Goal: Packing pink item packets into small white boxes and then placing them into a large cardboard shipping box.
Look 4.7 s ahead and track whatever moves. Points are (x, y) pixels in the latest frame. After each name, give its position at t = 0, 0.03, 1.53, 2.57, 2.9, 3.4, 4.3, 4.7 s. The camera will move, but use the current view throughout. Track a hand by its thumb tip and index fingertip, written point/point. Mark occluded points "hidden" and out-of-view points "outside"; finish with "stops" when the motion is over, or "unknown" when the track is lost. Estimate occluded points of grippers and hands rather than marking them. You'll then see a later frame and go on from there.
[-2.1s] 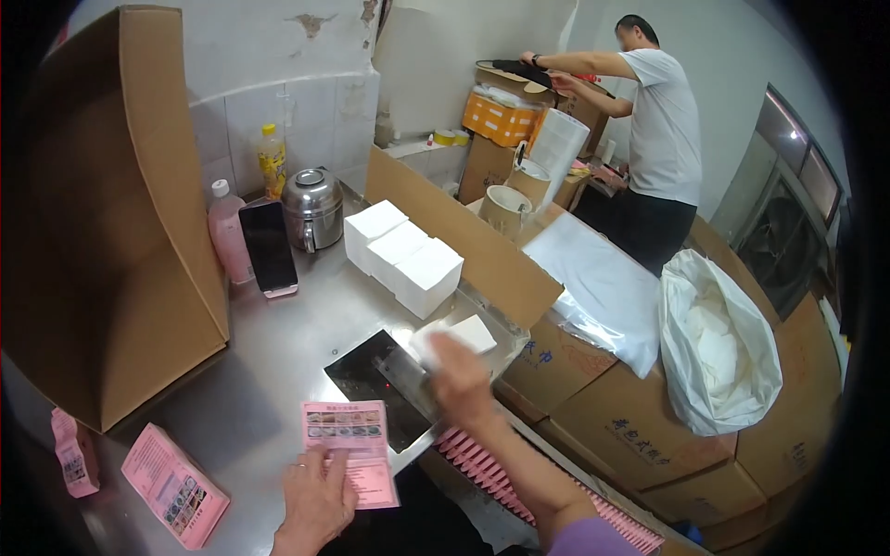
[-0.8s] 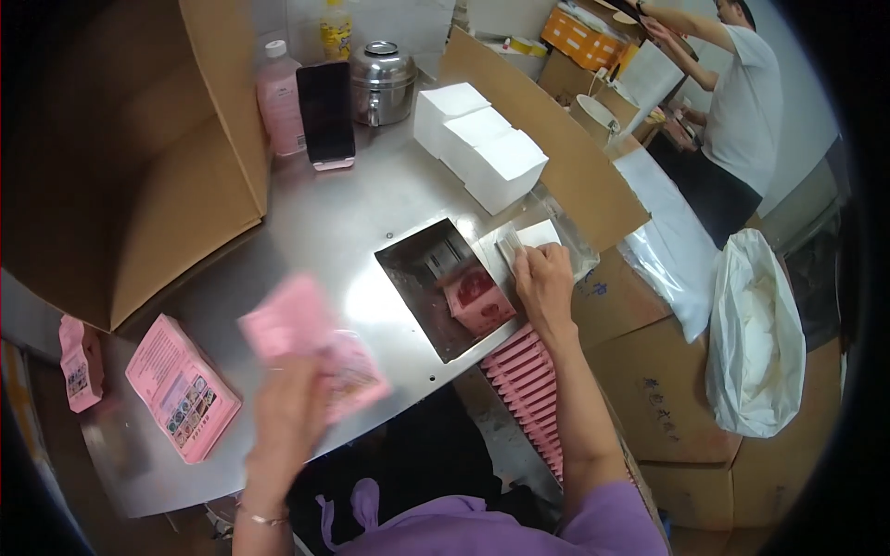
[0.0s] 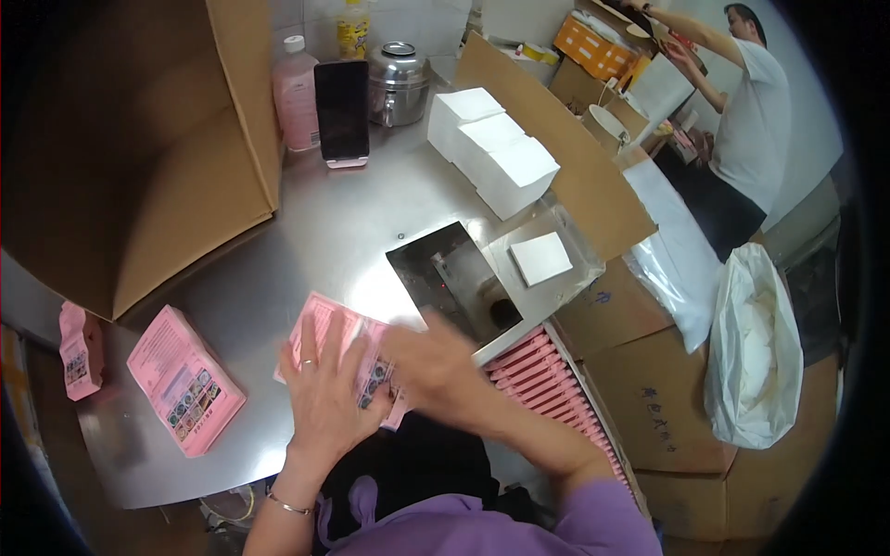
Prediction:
pink printed tissue wrapper: (348, 359) (348, 360) (385, 357) (479, 288) (479, 288) hidden hidden hidden
pink printed tissue wrapper: (182, 379) (182, 379) (182, 379) (182, 379) (164, 374) (328, 340) (373, 335) (374, 343)
stack of white tissues: (519, 177) (519, 177) (519, 177) (517, 177) (538, 229) stops
left hand: (382, 377)/(352, 327) (383, 385)/(358, 334) (391, 380)/(369, 352) (197, 414)/(172, 379) (183, 396)/(180, 384) (343, 374)/(336, 367) (394, 376)/(372, 331) (402, 384)/(362, 353)
right hand: (393, 351)/(386, 328) (428, 329)/(428, 302) (527, 178)/(526, 162) (514, 191)/(530, 167) (521, 239)/(540, 215) (543, 228)/(542, 215) (529, 231)/(538, 215) (534, 230)/(535, 235)

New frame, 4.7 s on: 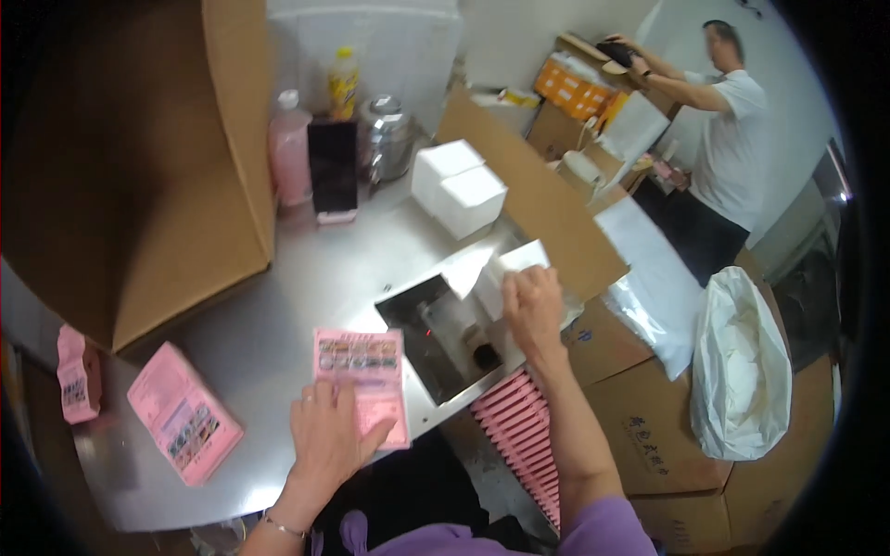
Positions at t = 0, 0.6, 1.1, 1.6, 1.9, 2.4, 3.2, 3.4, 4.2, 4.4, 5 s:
pink printed tissue wrapper: (360, 389) (363, 400) (425, 356) (520, 376) (520, 376) hidden hidden hidden hidden hidden hidden
pink printed tissue wrapper: (184, 413) (184, 413) (184, 413) (178, 399) (345, 396) (358, 370) (362, 389) (368, 393) (455, 337) (455, 337) hidden
pink printed tissue wrapper: hidden hidden hidden hidden (181, 415) (181, 415) (181, 415) (181, 415) (179, 410) (180, 399) (352, 374)
folded white tissues: (521, 263) (349, 433) hidden hidden hidden hidden hidden hidden hidden hidden hidden
folded white tissues: hidden hidden hidden hidden hidden hidden (514, 274) (369, 426) hidden hidden hidden
left hand: (388, 426)/(350, 399) (356, 439)/(346, 391) (327, 454)/(326, 432) (198, 419)/(180, 403) (354, 418)/(349, 401) (383, 422)/(341, 371) (374, 424)/(350, 393) (364, 439)/(351, 391) (170, 427)/(164, 418) (179, 420)/(174, 410) (374, 422)/(348, 370)
right hand: (507, 281)/(509, 285) (356, 438)/(343, 420) (413, 349)/(418, 350) (483, 283)/(495, 288) (495, 287)/(501, 274) (352, 400)/(345, 380) (512, 291)/(507, 273) (399, 439)/(382, 418) (502, 295)/(511, 291) (505, 290)/(512, 289) (348, 407)/(346, 390)

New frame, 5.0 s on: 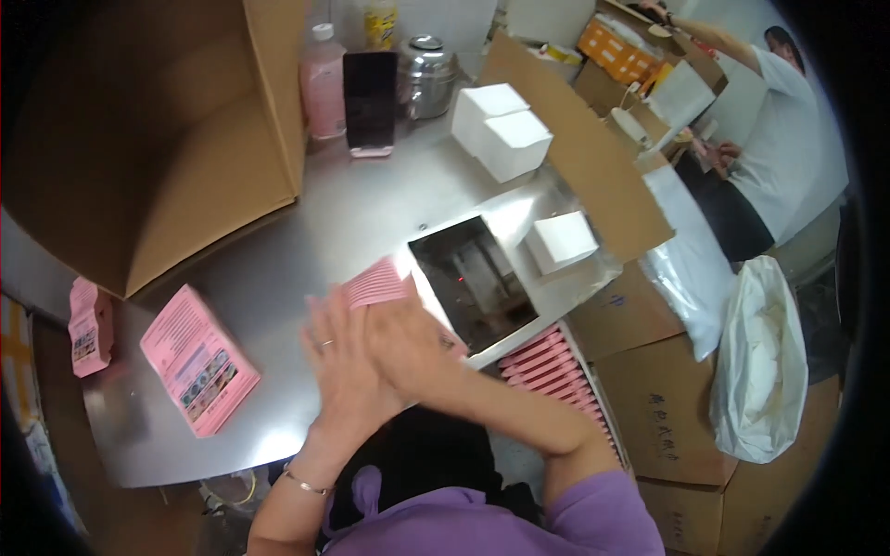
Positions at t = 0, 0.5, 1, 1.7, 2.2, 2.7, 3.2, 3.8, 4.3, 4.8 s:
pink printed tissue wrapper: (387, 313) (384, 337) (408, 350) (518, 308) (518, 308) hidden hidden hidden hidden hidden
pink printed tissue wrapper: (197, 359) (197, 359) (197, 359) (200, 352) (398, 341) (368, 331) (394, 328) (392, 318) (456, 289) (498, 288)
pink printed tissue wrapper: hidden hidden hidden hidden (199, 359) (199, 359) (199, 359) (199, 359) (199, 359) (193, 323)
folded white tissues: hidden (561, 231) (396, 352) hidden hidden hidden hidden hidden hidden hidden
left hand: (403, 368)/(381, 309) (401, 367)/(379, 329) (387, 387)/(377, 323) (200, 375)/(190, 358) (400, 370)/(402, 353) (398, 366)/(375, 310) (413, 370)/(379, 326) (400, 375)/(391, 312) (316, 388)/(308, 360) (214, 361)/(210, 353)
right hand: (377, 350)/(376, 331) (553, 248)/(556, 243) (392, 382)/(371, 360) (532, 260)/(543, 253) (534, 263)/(535, 232) (399, 344)/(395, 326) (547, 251)/(550, 255) (390, 334)/(385, 311) (480, 278)/(486, 272) (534, 256)/(542, 256)

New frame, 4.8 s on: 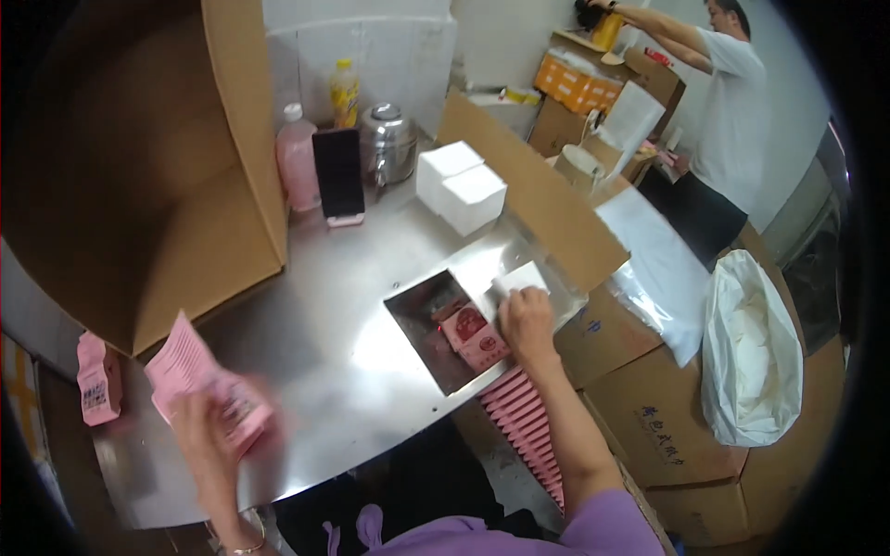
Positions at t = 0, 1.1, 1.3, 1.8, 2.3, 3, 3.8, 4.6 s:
pink printed tissue wrapper: (202, 382) (361, 393) (359, 377) (356, 384) (370, 382) (374, 386) (366, 380) (380, 384)
stack of white tissues: (520, 286) (520, 286) (520, 286) (500, 301) hidden hidden hidden hidden
stack of white tissues: (471, 200) (471, 200) (471, 200) (471, 200) (469, 209) (493, 251) (507, 271) (507, 271)
stack of white tissues: (444, 171) (444, 171) (444, 171) (444, 171) (444, 171) (458, 218) (487, 230) (487, 230)
left hand: (222, 415)/(218, 408) (384, 418)/(352, 370) (377, 412)/(352, 375) (380, 412)/(350, 390) (389, 413)/(362, 388) (388, 417)/(362, 385) (391, 407)/(358, 382) (380, 424)/(365, 369)
right hand: (501, 303)/(510, 302) (389, 377)/(386, 358) (474, 320)/(494, 303) (487, 319)/(491, 318) (474, 200)/(479, 197) (455, 186)/(467, 201) (504, 266)/(509, 267) (381, 397)/(370, 374)

